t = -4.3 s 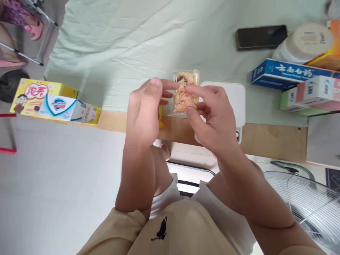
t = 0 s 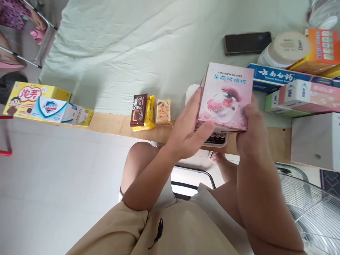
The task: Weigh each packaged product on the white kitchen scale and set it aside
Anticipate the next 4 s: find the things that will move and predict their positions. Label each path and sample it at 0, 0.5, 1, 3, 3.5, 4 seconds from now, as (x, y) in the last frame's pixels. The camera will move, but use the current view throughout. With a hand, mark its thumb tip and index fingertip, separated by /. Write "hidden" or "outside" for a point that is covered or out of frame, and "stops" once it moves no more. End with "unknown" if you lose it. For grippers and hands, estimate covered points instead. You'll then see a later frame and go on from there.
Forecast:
pink glass-cup box: (225, 97) (91, 79) (84, 78) (73, 86) stops
white Super Meal box: (316, 140) hidden hidden outside outside hidden

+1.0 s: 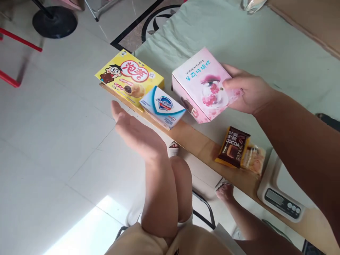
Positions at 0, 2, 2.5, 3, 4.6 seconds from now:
pink glass-cup box: (205, 85) (177, 80) stops
left hand: (137, 92)/(150, 82) outside outside unknown

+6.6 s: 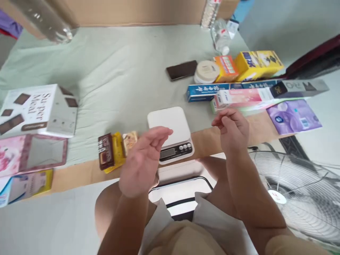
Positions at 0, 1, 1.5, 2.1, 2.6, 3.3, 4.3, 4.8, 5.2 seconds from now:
pink toothpaste box: (244, 97) (184, 118) (165, 132) (171, 126) (76, 152) (88, 154) (73, 149) stops
green toothpaste box: (244, 109) (244, 109) (244, 109) (244, 109) (244, 109) (244, 109) (244, 109) (244, 109) (248, 101)
left hand: (138, 150)/(166, 132) (177, 139)/(165, 123) (163, 149)/(149, 129) (162, 152)/(153, 133) outside outside outside/(9, 196) (225, 109)/(227, 105) (229, 115)/(228, 109)
right hand: (221, 116)/(220, 115) (206, 128)/(206, 115) (198, 132)/(198, 123) (186, 130)/(194, 108) (58, 144)/(53, 126) (97, 163)/(85, 135) (188, 125)/(191, 119) (234, 113)/(233, 113) (250, 113)/(250, 114)

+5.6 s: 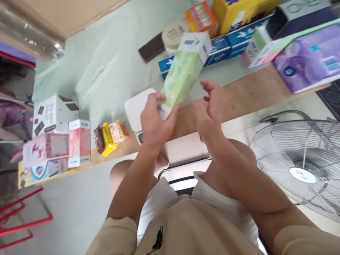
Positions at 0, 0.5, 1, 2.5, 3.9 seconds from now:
green toothpaste box: (184, 73) (125, 110) (130, 110) (65, 146) (65, 146)
blue toothpaste box: (207, 55) (207, 55) (207, 55) (207, 55) (196, 60)
left hand: (177, 108)/(165, 101) (122, 127)/(117, 120) (134, 131)/(121, 119) (69, 197)/(55, 212) (186, 82)/(179, 70)
right hand: (195, 101)/(197, 84) (149, 118)/(145, 103) (144, 119)/(141, 99) (62, 131)/(42, 122) (207, 73)/(208, 70)

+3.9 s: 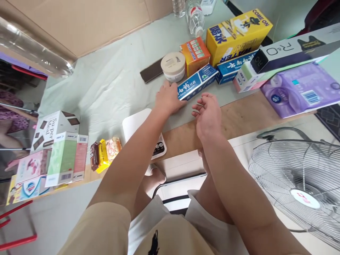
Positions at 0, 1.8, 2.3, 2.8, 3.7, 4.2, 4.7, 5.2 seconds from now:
blue toothpaste box: (192, 84) (120, 129) (81, 155) (99, 151) (90, 153) (86, 149) stops
silver and black R&O box: (297, 50) (297, 50) (297, 50) (297, 50) (297, 50) (297, 50) (297, 50) (305, 43)
left hand: (183, 103)/(177, 91) (106, 173)/(103, 150) outside outside outside/(10, 204) outside/(8, 203) (167, 150)/(172, 145) (267, 72)/(284, 47)
right hand: (201, 99)/(202, 96) (119, 160)/(116, 140) (60, 185)/(69, 160) (82, 175)/(90, 152) (91, 186)/(82, 168) (98, 181)/(91, 174) (212, 103)/(207, 107) (271, 101)/(254, 108)

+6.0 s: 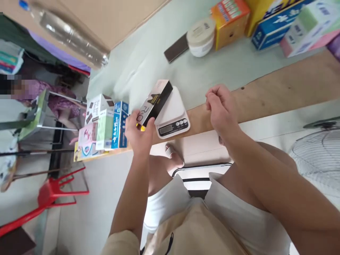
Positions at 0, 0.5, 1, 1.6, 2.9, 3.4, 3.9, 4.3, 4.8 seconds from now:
silver and black R&O box: (154, 104) (162, 105) (164, 103) (114, 113) (115, 130) (113, 131) stops
left hand: (154, 119)/(140, 111) (165, 121)/(152, 111) (164, 118)/(159, 99) (114, 133)/(104, 121) (56, 147)/(78, 148) (65, 145)/(77, 148) (59, 148)/(68, 150) (58, 136)/(62, 140) (173, 95)/(181, 102)
right hand: (206, 88)/(206, 101) (181, 103)/(180, 106) (178, 101)/(175, 103) (109, 124)/(113, 114) (122, 147)/(105, 132) (121, 152)/(107, 137) (116, 156)/(103, 140) (125, 139)/(120, 135) (216, 79)/(215, 96)

